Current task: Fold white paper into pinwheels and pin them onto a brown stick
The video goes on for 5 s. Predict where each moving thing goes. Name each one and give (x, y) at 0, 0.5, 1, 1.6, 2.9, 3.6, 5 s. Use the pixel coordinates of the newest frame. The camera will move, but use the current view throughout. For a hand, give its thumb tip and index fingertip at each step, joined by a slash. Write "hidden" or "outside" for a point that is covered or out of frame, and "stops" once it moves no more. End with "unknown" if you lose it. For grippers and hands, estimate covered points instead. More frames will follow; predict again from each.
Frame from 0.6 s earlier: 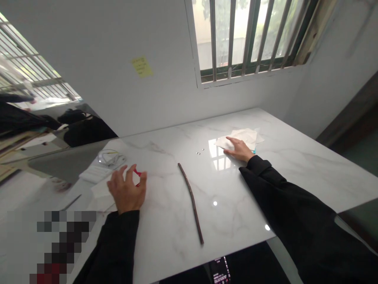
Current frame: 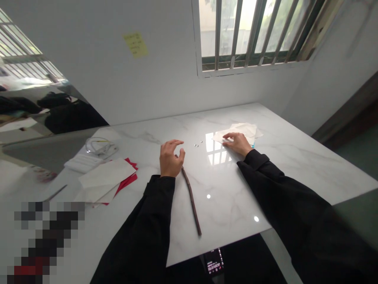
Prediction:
creased white paper sheet: (227, 135) (227, 135) (227, 136) (231, 135) (191, 153) (190, 152) (194, 150)
left hand: (182, 149)/(184, 143) (183, 150)/(186, 148) (182, 149)/(186, 147) (183, 148)/(186, 146) (186, 147)/(184, 141) (189, 148)/(187, 143) (191, 149)/(182, 157)
right hand: (224, 143)/(223, 138) (224, 141)/(222, 139) (223, 141)/(222, 137) (223, 125)/(219, 126) (207, 134)/(201, 144) (196, 150)/(195, 150) (197, 151)/(196, 151)

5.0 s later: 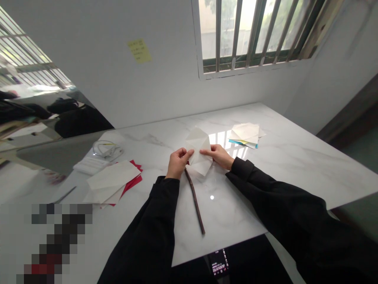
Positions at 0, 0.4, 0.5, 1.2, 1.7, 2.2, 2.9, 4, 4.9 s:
creased white paper sheet: (198, 151) (199, 152) (199, 151) (201, 152) (205, 148) (208, 147) (206, 146) (206, 144) (196, 136)
left hand: (194, 150)/(186, 158) (195, 150)/(188, 158) (195, 150)/(188, 158) (198, 153)/(188, 158) (193, 147)/(193, 152) (205, 159)/(202, 153) (204, 156)/(196, 142) (201, 152)/(196, 154) (196, 150)/(191, 150)
right hand: (200, 152)/(199, 152) (200, 151)/(199, 153) (200, 151)/(199, 153) (200, 151)/(199, 153) (203, 145)/(203, 147) (206, 144)/(206, 145) (205, 147)/(203, 147) (203, 147)/(204, 149) (202, 149)/(204, 154)

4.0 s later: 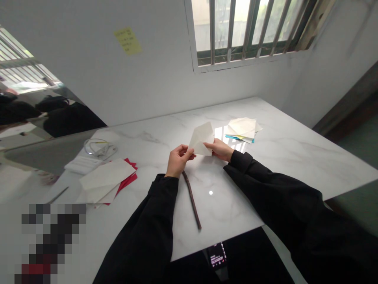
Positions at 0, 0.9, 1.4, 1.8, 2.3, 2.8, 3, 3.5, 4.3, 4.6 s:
creased white paper sheet: (201, 140) (191, 132) (191, 134) (194, 137) (194, 146) (194, 152) (195, 155) (196, 155) (197, 152) (195, 148)
left hand: (196, 148)/(191, 150) (191, 146)/(186, 146) (192, 148)/(188, 147) (193, 148)/(190, 147) (190, 148)/(183, 139) (190, 149)/(186, 142) (190, 148)/(187, 148) (194, 152)/(189, 143) (196, 151)/(188, 138) (195, 153)/(186, 138)
right hand: (199, 143)/(200, 145) (197, 145)/(199, 151) (197, 145)/(198, 150) (196, 147)/(198, 151) (195, 153)/(197, 153) (196, 158)/(198, 158) (196, 158)/(198, 158) (196, 157)/(195, 156) (197, 143)/(198, 149) (199, 141)/(199, 143)

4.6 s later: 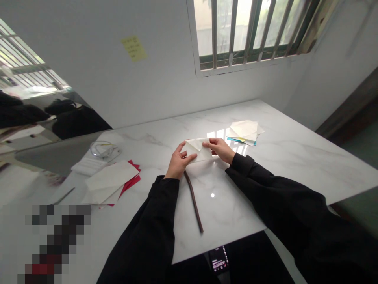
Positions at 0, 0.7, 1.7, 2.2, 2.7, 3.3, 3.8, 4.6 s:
creased white paper sheet: (198, 151) (199, 151) (196, 151) (196, 154) (181, 145) (169, 147) (177, 148) (191, 152)
small metal pin: hidden hidden hidden hidden hidden hidden (198, 147) (207, 149)
left hand: (198, 155)/(189, 141) (195, 151)/(187, 140) (198, 153)/(196, 150) (199, 155)/(196, 153) (183, 147)/(182, 147) (170, 148)/(169, 149) (178, 148)/(177, 150) (192, 151)/(191, 150)
right hand: (202, 144)/(201, 146) (199, 151)/(199, 150) (197, 152)/(198, 153) (203, 140)/(203, 142) (213, 139)/(212, 138) (200, 148)/(199, 143) (199, 148)/(199, 149) (209, 148)/(207, 150)

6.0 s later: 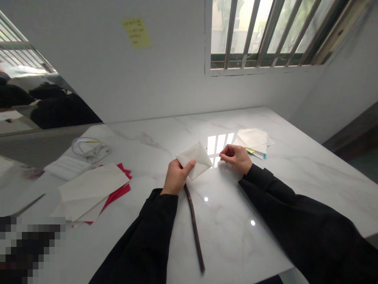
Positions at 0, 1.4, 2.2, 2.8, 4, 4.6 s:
creased white paper sheet: (195, 160) (201, 163) (202, 162) (206, 162) (210, 158) (211, 159)
brown wooden stick: (193, 216) (193, 216) (193, 216) (193, 216) (191, 208) (223, 192)
small metal pin: (220, 155) (207, 166) (207, 164) hidden hidden hidden
left hand: (197, 159)/(194, 158) (206, 164)/(204, 164) (210, 166)/(206, 161) (209, 164)/(205, 161) (170, 170)/(177, 158) (191, 168)/(190, 165)
right hand: (220, 156)/(222, 157) (207, 166)/(208, 166) (207, 164)/(208, 164) (207, 164)/(208, 152) (213, 159)/(209, 156) (213, 159)/(210, 156)

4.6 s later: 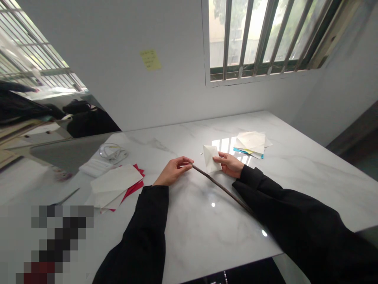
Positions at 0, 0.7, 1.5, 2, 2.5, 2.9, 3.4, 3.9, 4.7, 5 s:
creased white paper sheet: (211, 159) (213, 164) (211, 168) (213, 172) (212, 173) (210, 169) (210, 172) (208, 173) (205, 166) (204, 166)
brown wooden stick: (223, 189) (221, 210) (187, 214) (186, 214) (185, 211) (186, 213) (187, 212) (186, 212) (194, 218) (196, 219)
left hand: (193, 166)/(193, 165) (198, 161)/(196, 160) (204, 160)/(203, 161) (207, 162)/(206, 162) (204, 166)/(204, 162) stops
right hand: (213, 159)/(211, 156) (214, 162)/(208, 160) (213, 166)/(208, 164) (211, 172)/(213, 168) (213, 171)/(214, 168) (210, 169)/(213, 165) (211, 171)/(212, 167) (210, 171)/(211, 167) (209, 169)/(205, 162) (207, 168)/(205, 159)

